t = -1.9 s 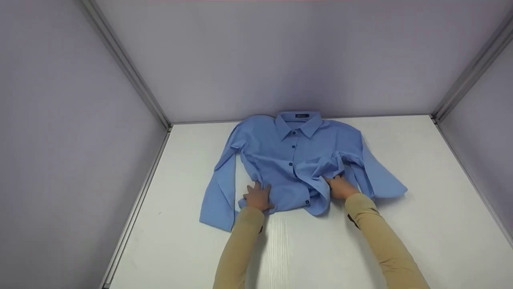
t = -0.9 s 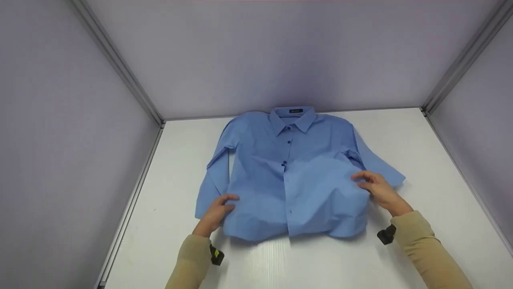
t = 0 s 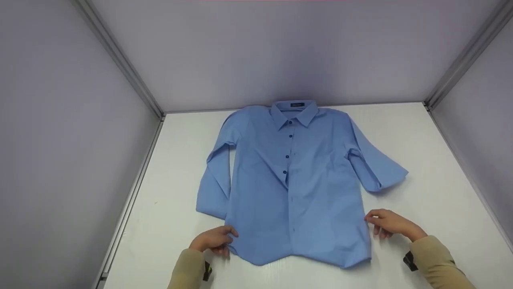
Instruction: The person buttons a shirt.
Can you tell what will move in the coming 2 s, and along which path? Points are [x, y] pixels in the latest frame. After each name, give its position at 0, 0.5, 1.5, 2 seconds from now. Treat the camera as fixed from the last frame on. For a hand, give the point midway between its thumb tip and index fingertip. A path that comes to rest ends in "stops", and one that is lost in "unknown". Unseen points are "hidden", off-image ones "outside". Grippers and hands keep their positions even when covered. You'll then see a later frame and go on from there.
left hand: [233, 240] [270, 220] [313, 211] unknown
right hand: [364, 218] [320, 195] [311, 152] unknown

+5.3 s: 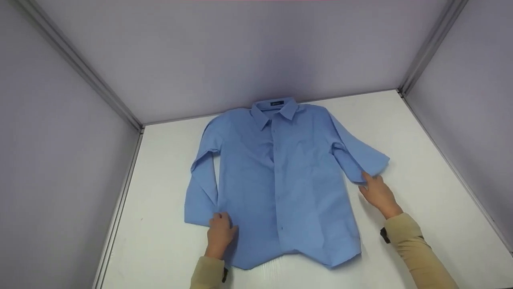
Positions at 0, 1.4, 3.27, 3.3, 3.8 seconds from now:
left hand: [234, 224] [275, 215] stops
right hand: [362, 179] [384, 168] unknown

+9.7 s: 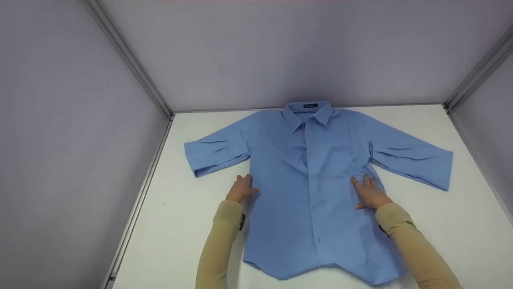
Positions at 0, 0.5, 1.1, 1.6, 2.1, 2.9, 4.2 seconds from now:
left hand: [253, 183] [248, 193] [256, 229] [252, 249] [257, 260] [254, 252] [285, 282]
right hand: [353, 193] [353, 192] [380, 211] [391, 257] [387, 266] [389, 271] [379, 274]

